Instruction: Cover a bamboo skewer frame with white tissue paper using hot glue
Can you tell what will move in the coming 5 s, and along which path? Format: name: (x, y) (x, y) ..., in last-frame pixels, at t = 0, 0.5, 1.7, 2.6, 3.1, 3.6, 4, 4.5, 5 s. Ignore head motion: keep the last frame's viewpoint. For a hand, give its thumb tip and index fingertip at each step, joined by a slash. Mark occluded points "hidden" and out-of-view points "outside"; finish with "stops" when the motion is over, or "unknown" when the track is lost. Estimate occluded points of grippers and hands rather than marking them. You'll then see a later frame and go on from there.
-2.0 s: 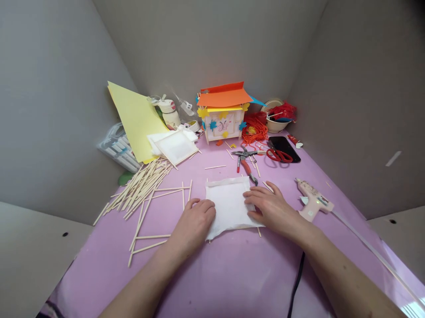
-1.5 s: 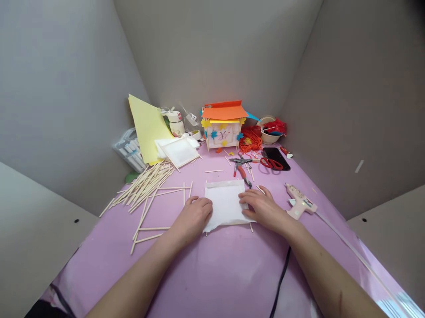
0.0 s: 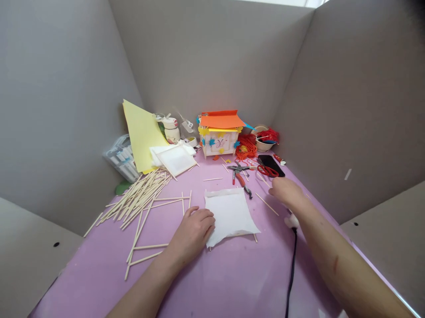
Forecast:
left hand: (212, 224)/(217, 226) (213, 224)/(217, 225) (217, 220)/(215, 226) (220, 216)/(218, 217) (218, 195)/(218, 198) (217, 195)/(218, 198) (215, 194)/(218, 192) (211, 194)/(215, 192) (211, 195)/(216, 188)
right hand: (272, 189)/(272, 191) (234, 196)/(235, 198) (236, 192)/(235, 195) (236, 194)/(236, 197) (249, 189)/(245, 191) (240, 192)/(238, 196) (240, 192)/(238, 196) (237, 192)/(239, 196) (236, 192)/(234, 186)

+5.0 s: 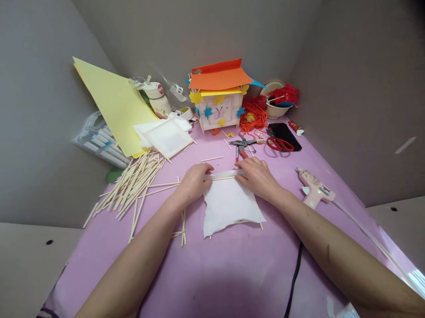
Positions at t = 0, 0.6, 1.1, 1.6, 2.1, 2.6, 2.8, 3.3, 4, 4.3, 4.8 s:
left hand: (208, 180)/(214, 171) (210, 178)/(215, 176) (211, 182)/(215, 180) (213, 187)/(217, 185) (212, 196)/(216, 188) (222, 200)/(216, 188) (221, 199)/(216, 187) (220, 200)/(216, 188) (219, 192)/(221, 181) (223, 186)/(227, 183) (225, 189)/(228, 187)
right hand: (238, 175)/(235, 167) (235, 174)/(236, 177) (236, 177)/(237, 179) (245, 186)/(238, 185) (242, 191)/(237, 185) (241, 193)/(237, 184) (242, 194)/(237, 185) (242, 194)/(238, 185) (270, 181)/(267, 174) (314, 195)/(320, 210) (305, 194)/(314, 210)

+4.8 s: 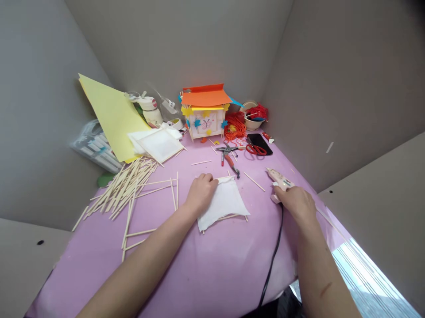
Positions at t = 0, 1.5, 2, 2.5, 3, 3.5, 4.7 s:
pink hot glue gun: (280, 181) (270, 176) stops
left hand: (213, 186)/(216, 185) (223, 179)/(224, 179) (225, 176)/(224, 177) (224, 178)/(224, 177) (207, 190)/(208, 192) (197, 189)/(199, 191) (201, 182)/(202, 185)
right hand: (276, 186)/(283, 199) (232, 176)/(229, 176) (232, 173)/(229, 176) (232, 174)/(229, 177) (234, 179)/(230, 183) (234, 182)/(231, 186) (229, 187)/(225, 187)

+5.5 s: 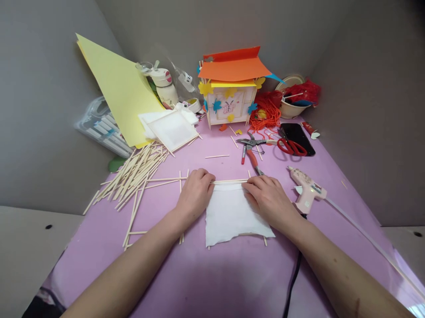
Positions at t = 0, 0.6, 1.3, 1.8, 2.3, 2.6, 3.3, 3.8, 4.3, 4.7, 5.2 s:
left hand: (211, 183)/(215, 181) (224, 206)/(224, 195) (236, 213)/(232, 193) (234, 211)/(231, 193) (235, 211)/(232, 193) (234, 211)/(230, 192) (227, 204)/(222, 188) (237, 238)/(236, 215) (220, 235)/(219, 239) (233, 200)/(238, 190) (228, 200)/(237, 187)
right hand: (247, 192)/(243, 189) (249, 193)/(244, 190) (240, 201)/(236, 189) (239, 204)/(236, 189) (239, 204)/(236, 189) (240, 203)/(236, 190) (241, 202)/(238, 192) (241, 203)/(238, 193) (242, 204)/(239, 194) (242, 204)/(238, 193) (306, 189)/(311, 196)

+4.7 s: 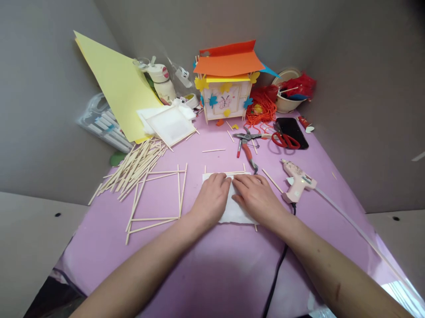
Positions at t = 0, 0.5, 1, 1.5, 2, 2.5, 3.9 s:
pink hot glue gun: (298, 180) (295, 177) (297, 176) (253, 167) (255, 159) (244, 154) (229, 166)
right hand: (235, 194)/(232, 184) (294, 179)/(300, 186) (292, 181)/(299, 195) (241, 179)/(251, 188) (242, 167)/(250, 179) (236, 167)/(247, 172) (221, 170)/(237, 174)

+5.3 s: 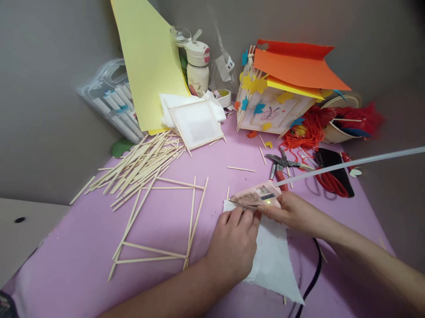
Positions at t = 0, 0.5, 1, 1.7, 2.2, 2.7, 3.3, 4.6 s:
pink hot glue gun: (260, 196) (261, 197) (268, 199) (274, 201) (280, 204) (287, 207) (278, 203) (280, 204)
right hand: (258, 208)/(277, 218) (259, 208)/(275, 218) (265, 211)/(269, 219) (272, 214)/(277, 223) (278, 216)/(287, 227) (284, 219)/(300, 231) (276, 215)/(272, 219) (278, 217)/(283, 226)

